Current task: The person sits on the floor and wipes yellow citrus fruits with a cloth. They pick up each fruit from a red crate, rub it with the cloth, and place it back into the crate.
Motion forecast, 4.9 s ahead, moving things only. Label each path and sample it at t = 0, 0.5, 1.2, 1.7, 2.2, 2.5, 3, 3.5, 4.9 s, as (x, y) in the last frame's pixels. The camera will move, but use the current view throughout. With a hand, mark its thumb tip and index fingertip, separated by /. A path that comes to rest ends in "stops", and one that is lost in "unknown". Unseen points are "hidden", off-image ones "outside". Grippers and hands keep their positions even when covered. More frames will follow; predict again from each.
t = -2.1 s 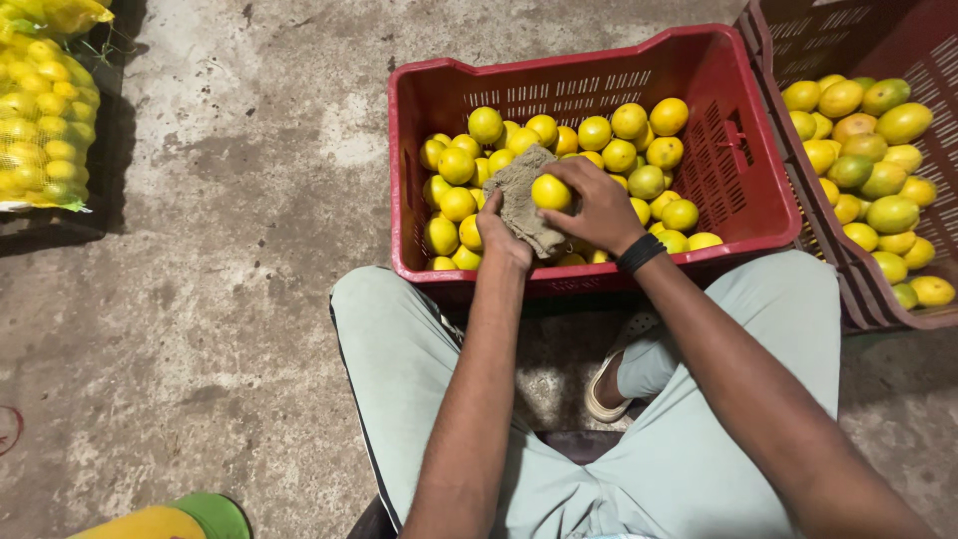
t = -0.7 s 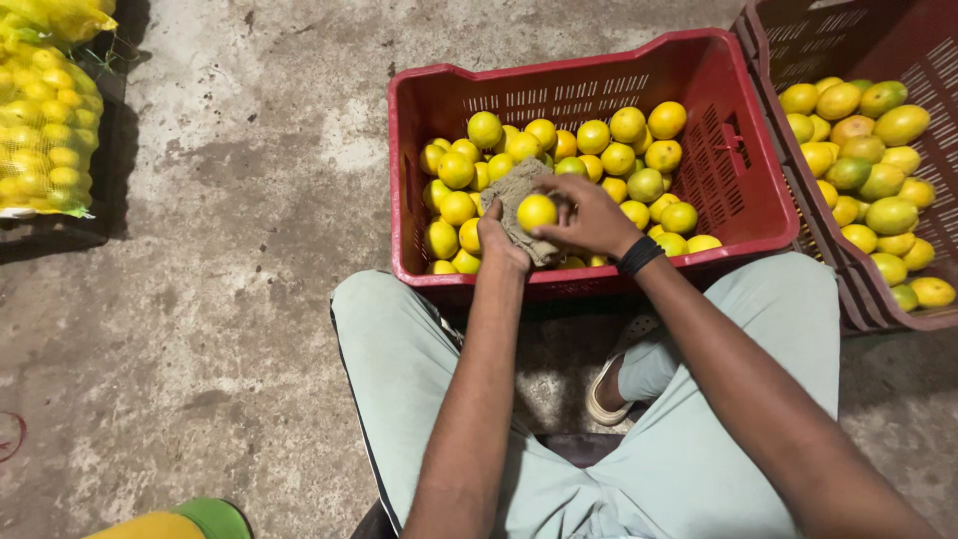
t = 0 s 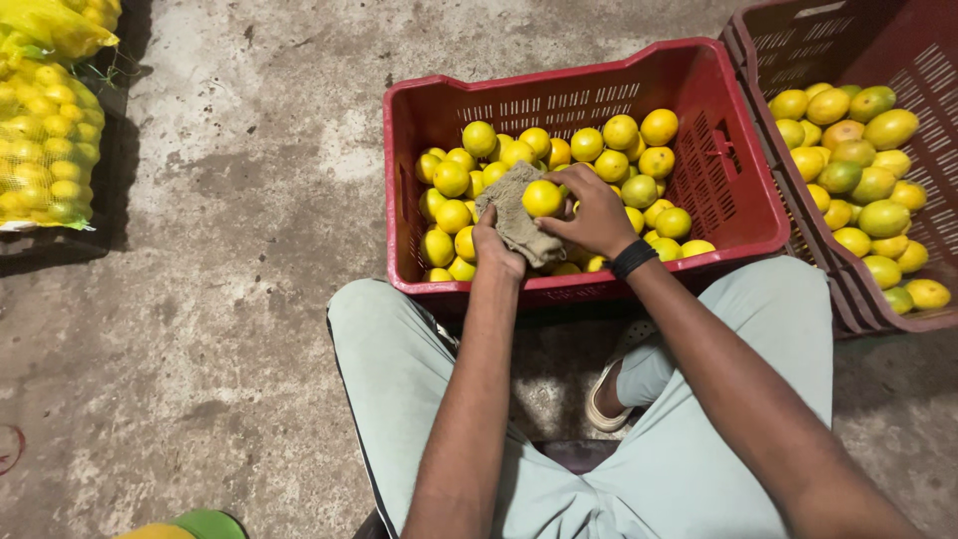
yellow citrus fruit: (542, 199) (524, 219) (550, 197) (556, 197) (533, 222) (530, 234) (540, 221) (542, 212) (817, 136)
left hand: (492, 200)/(518, 188) (492, 207)/(520, 199) (493, 202)/(516, 190) (497, 204)/(518, 195) (494, 207)/(517, 200) (492, 209)/(518, 207) (496, 204)/(518, 194) (496, 203)/(518, 194) (479, 208)/(496, 196)
right hand: (540, 224)/(549, 180) (540, 243)/(528, 197) (542, 216)/(553, 180) (543, 218)/(546, 177) (536, 218)/(548, 192) (534, 247)/(529, 219) (532, 242)/(528, 205) (536, 227)/(542, 193) (578, 265)/(565, 230)

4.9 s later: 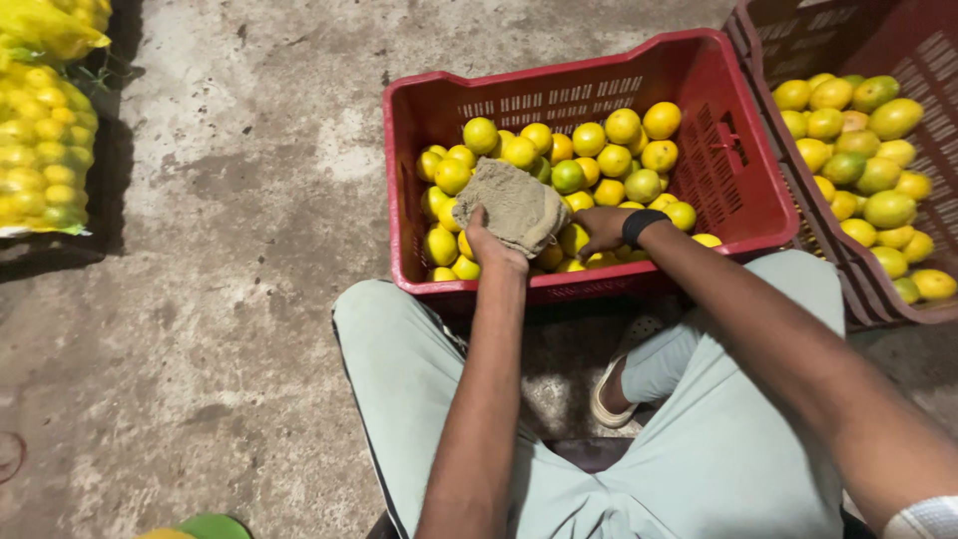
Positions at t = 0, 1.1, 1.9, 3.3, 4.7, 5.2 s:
oval yellow citrus fruit: (573, 238) (536, 224) (544, 199) (544, 200) (540, 201) (530, 206)
left hand: (479, 205)/(496, 193) (496, 201)/(519, 189) (495, 200)/(521, 188) (492, 201)/(515, 185) stops
right hand: (580, 261)/(566, 226) (543, 244)/(537, 197) (540, 225)/(543, 175) (538, 225)/(541, 176) (531, 225)/(530, 178) (529, 232)/(528, 181)

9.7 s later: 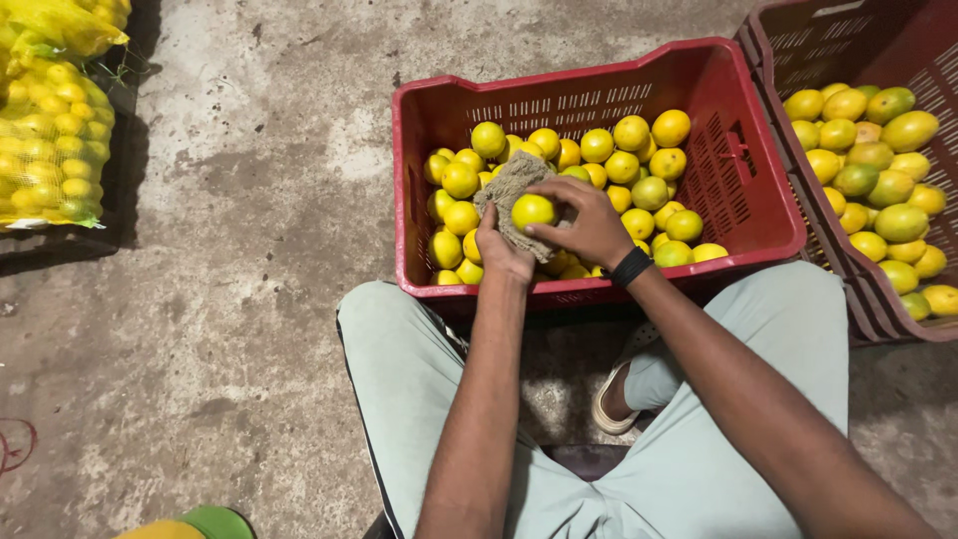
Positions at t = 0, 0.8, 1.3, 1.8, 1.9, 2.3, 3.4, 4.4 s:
oval yellow citrus fruit: (533, 213) (523, 222) (534, 214) (538, 219) (543, 200) (541, 195) (542, 200) (543, 210)

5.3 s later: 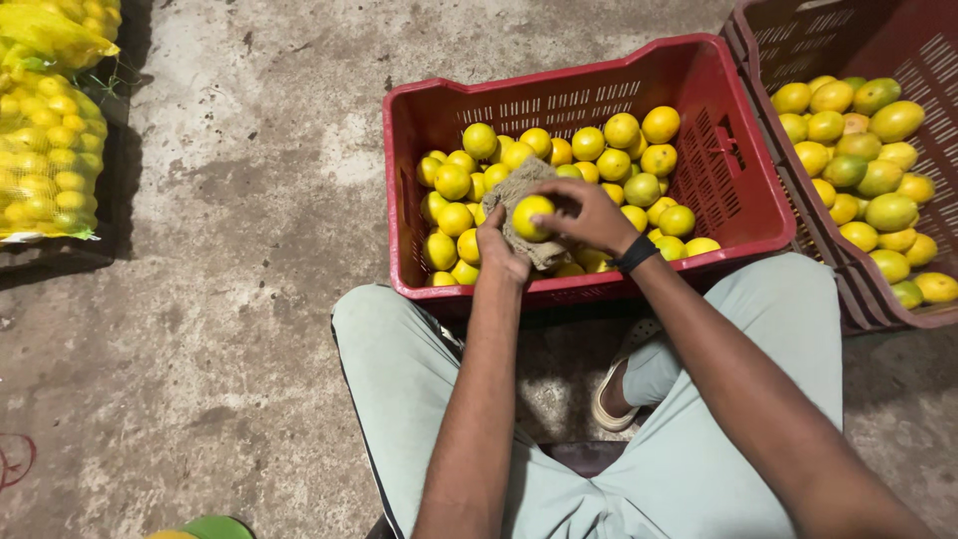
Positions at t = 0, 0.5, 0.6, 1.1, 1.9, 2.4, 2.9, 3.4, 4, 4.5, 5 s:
oval yellow citrus fruit: (534, 217) (533, 224) (538, 216) (540, 204) (537, 200) (525, 227) (544, 225) (533, 210) (793, 57) hidden hidden
right hand: (534, 229)/(533, 196) (526, 241)/(522, 206) (527, 232)/(531, 194) (529, 227)/(533, 188) (527, 233)/(532, 182) (527, 239)/(522, 199) (526, 233)/(536, 188) (531, 224)/(540, 182) (743, 97)/(719, 90) (565, 196)/(566, 164) (589, 203)/(575, 173)

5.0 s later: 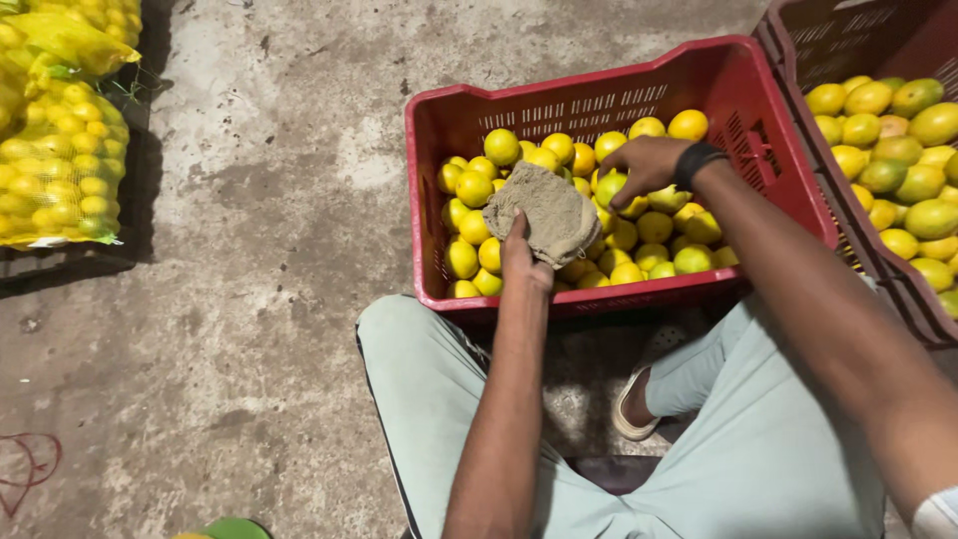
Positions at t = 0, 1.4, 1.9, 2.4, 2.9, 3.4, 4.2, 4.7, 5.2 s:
green-yellow citrus fruit: (612, 189) (563, 222) (566, 218) (559, 232) (558, 229) (552, 239) (567, 211) (558, 222) (553, 240)
left hand: (519, 209)/(527, 200) (519, 210)/(546, 200) stops
right hand: (618, 209)/(603, 178) (560, 240)/(568, 194) (557, 233)/(568, 188) (558, 249)/(558, 201) (557, 247)/(555, 198) (558, 256)/(547, 213) (565, 219)/(569, 181) (559, 240)/(563, 194) (557, 254)/(545, 216)

